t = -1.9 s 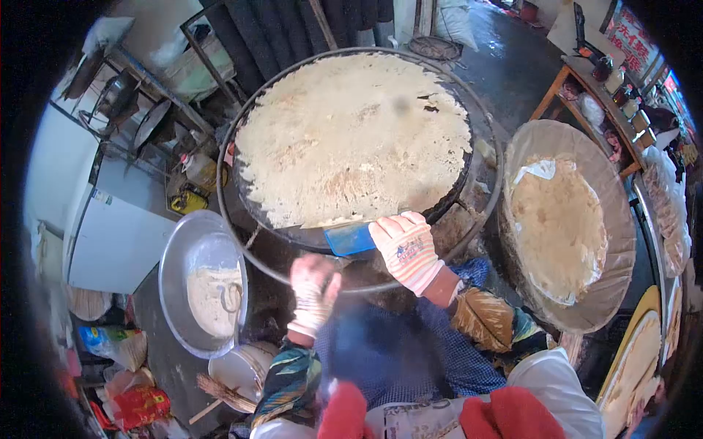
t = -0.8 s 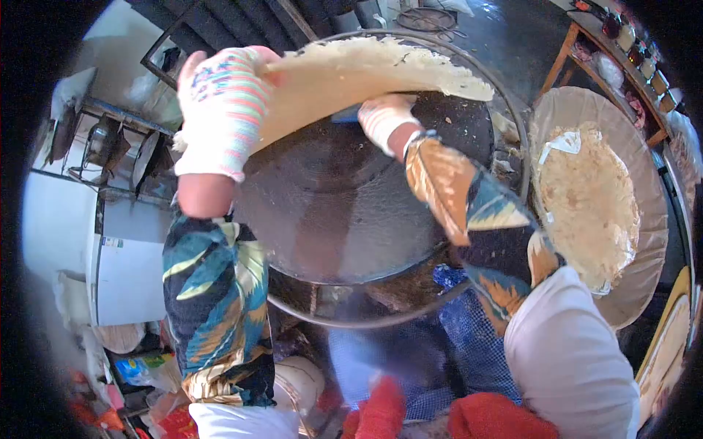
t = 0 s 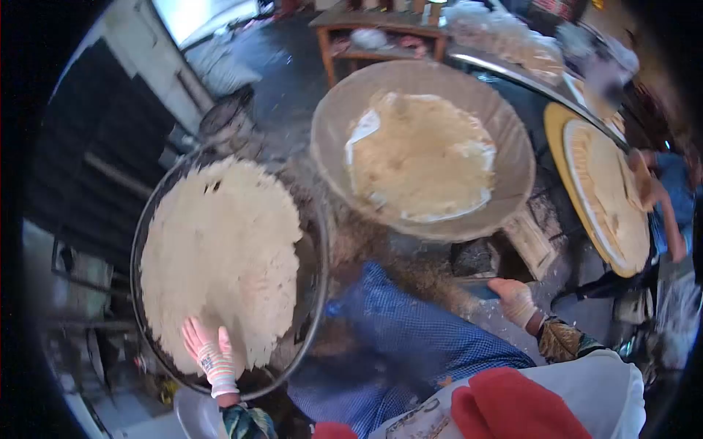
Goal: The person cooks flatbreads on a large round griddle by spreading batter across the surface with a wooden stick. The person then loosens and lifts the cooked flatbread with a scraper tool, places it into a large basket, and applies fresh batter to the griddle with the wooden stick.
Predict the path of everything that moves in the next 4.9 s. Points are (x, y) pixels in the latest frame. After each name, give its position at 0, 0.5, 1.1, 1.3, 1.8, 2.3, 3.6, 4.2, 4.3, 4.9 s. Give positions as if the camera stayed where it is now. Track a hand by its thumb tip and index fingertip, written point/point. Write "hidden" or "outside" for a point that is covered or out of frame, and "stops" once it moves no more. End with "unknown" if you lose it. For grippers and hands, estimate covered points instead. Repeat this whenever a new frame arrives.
large thin cooked flatbread: (220, 263) (216, 252) (224, 273) (222, 276) (251, 254) (420, 64) (421, 153) stops
blue scraper: (479, 289) (538, 242) (530, 243) (530, 243) (530, 243) (530, 243) (530, 243) (525, 254) (521, 269) (262, 251)
left hand: (225, 333)/(195, 319) (231, 298)/(209, 296) (230, 308)/(204, 305) (230, 300)/(210, 302) (270, 380)/(243, 373) (285, 378)/(276, 378) (278, 386)/(266, 386) (387, 337)/(375, 322) (387, 360)/(378, 347) outside
right hand: (499, 293)/(493, 282) (518, 254)/(529, 241) (336, 239)/(331, 242) (295, 240)/(296, 255) (320, 192)/(316, 199) outside (526, 245)/(548, 226) (531, 277)/(534, 270) (525, 282)/(521, 278) (262, 256)/(262, 237)

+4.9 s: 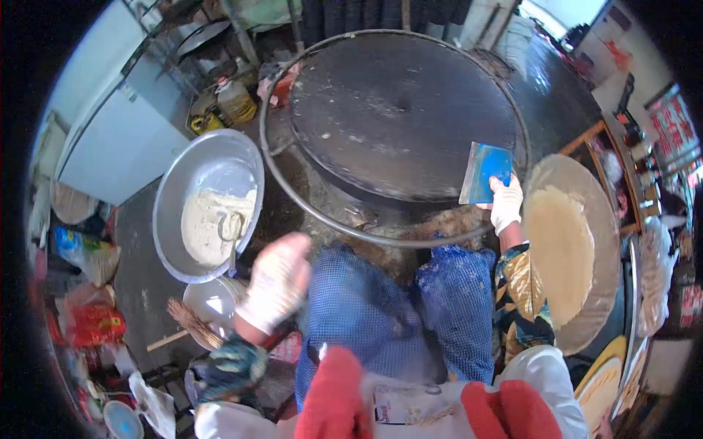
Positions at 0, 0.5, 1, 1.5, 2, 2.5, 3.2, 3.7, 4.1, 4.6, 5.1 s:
blue scraper: (487, 173) (435, 175) (435, 174) (402, 177) (567, 325) (545, 365) hidden hidden hidden hidden hidden
long flat wooden spreading stick: hidden hidden hidden hidden hidden hidden (225, 373) (229, 350) (232, 335) (228, 322) (236, 321)
straw hand brush: (194, 325) (194, 325) (194, 325) (194, 325) (194, 325) (194, 325) (194, 325) (194, 325) (190, 339) (230, 342) (189, 335)
pale wooden-handled tool: hidden hidden (252, 343) hidden hidden hidden (254, 363) (263, 341) stops
left hand: (301, 266)/(307, 242) (285, 191)/(286, 181) (438, 309)/(434, 291) (385, 297)/(371, 270) (371, 294)/(361, 270) (389, 297)/(382, 271) (336, 382)/(329, 373) (300, 382)/(295, 376) (223, 348)/(207, 349) (262, 367)/(228, 356) (215, 340)/(185, 338)
right hand: (491, 177)/(498, 169) (439, 177)/(449, 168) (441, 177)/(450, 169) (409, 190)/(410, 189) (557, 342)/(555, 329) (529, 370)/(539, 372) (260, 379)/(248, 362) (252, 346)/(254, 336) (256, 346)/(259, 336) (248, 318)/(257, 321) (317, 338)/(326, 334)

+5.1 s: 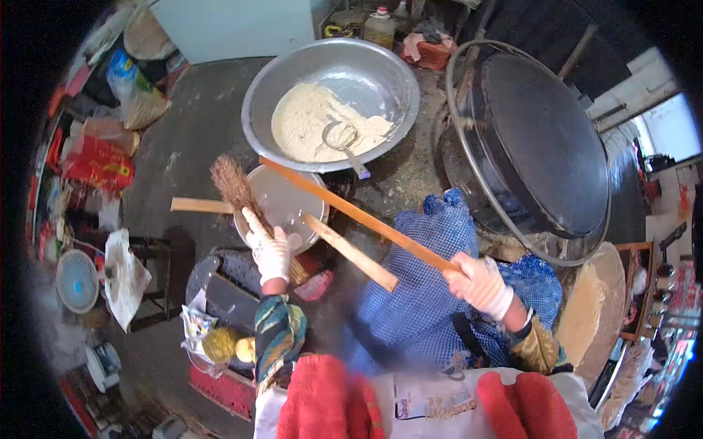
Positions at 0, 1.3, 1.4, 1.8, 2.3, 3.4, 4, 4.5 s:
long flat wooden spreading stick: (360, 217) (464, 173) (465, 174) (465, 172) (465, 173) (540, 175) (556, 199) (576, 181)
metal ladle with blue handle: (347, 147) (354, 137) (338, 143) (323, 147) (361, 123) (384, 117) (355, 132) (405, 111)
straw hand brush: (250, 209) (265, 226) stops
left hand: (278, 230)/(245, 209) (318, 168)/(330, 144) (295, 181)/(305, 153) (317, 177)/(314, 171) (322, 156)/(336, 132) (365, 161)/(368, 167) (332, 178)/(337, 190) (364, 162)/(367, 158)
right hand: (445, 275)/(450, 275) (457, 260)/(452, 260) (458, 260)/(454, 260) (458, 262)/(454, 260) (457, 262)/(453, 260) (508, 266)/(501, 264) (538, 250)/(532, 252) (541, 234)/(539, 238)

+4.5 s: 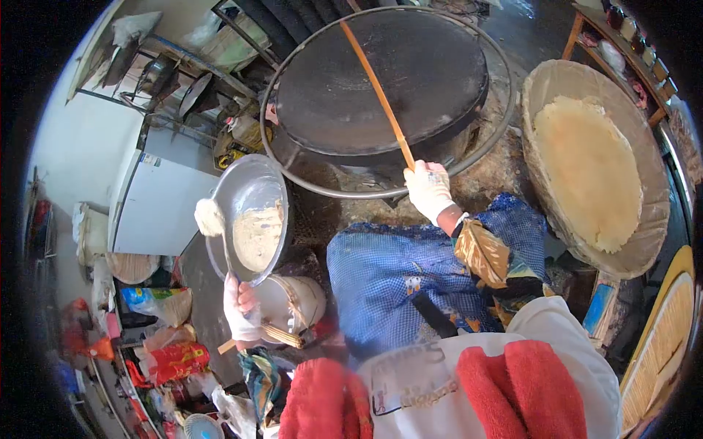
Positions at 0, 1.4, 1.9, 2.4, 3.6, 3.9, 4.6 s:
long flat wooden spreading stick: (380, 97) (495, 68) hidden hidden (417, 94) (421, 94) (423, 96)
metal ladle with blue handle: (222, 239) hidden hidden hidden (270, 259) stops
left hand: (230, 281)/(233, 275) (340, 188)/(308, 165) unknown
right hand: (407, 170)/(415, 172) (479, 124)/(479, 125) unknown

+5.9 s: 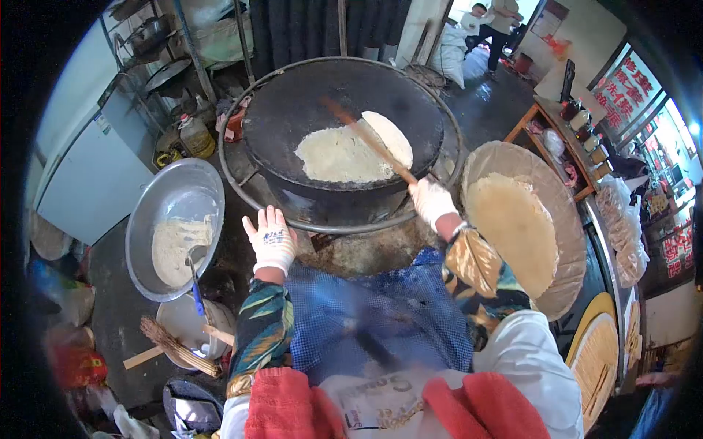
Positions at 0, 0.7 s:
long flat wooden spreading stick: (371, 143) (372, 163)
left hand: (288, 232)/(276, 212) (335, 246)/(325, 221)
right hand: (412, 188)/(421, 194) (416, 204)/(423, 206)

